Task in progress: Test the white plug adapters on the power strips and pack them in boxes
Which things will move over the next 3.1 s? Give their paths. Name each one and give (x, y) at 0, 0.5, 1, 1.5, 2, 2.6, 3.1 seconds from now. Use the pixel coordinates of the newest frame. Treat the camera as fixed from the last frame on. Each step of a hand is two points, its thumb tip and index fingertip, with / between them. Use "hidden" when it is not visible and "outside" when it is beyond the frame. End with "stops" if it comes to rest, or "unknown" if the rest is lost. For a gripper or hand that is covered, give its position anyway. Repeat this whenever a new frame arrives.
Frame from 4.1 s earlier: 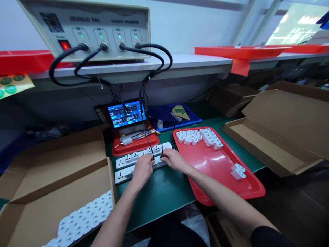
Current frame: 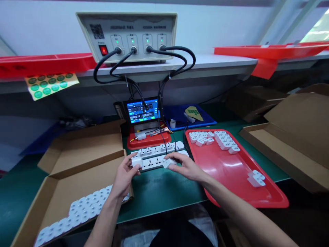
white plug adapter: (168, 163) (145, 162) (145, 164) (148, 162) stops
thin black test cable: (164, 141) (164, 141) (164, 141) (164, 141) (163, 138) (141, 140) (145, 142)
thin black test cable: (175, 141) (175, 141) (175, 141) (175, 141) (175, 139) (155, 142) (154, 143)
left hand: (141, 164)/(137, 153) (139, 163)/(138, 157) (140, 164)/(143, 160) (142, 167)/(145, 162) (168, 156)/(169, 158) (141, 160)/(141, 164) (141, 162)/(142, 165)
right hand: (170, 166)/(166, 159) (154, 163)/(149, 161) (156, 163)/(150, 162) (160, 159)/(160, 158) (174, 154)/(173, 154) (151, 159)/(150, 159) (150, 160)/(150, 160)

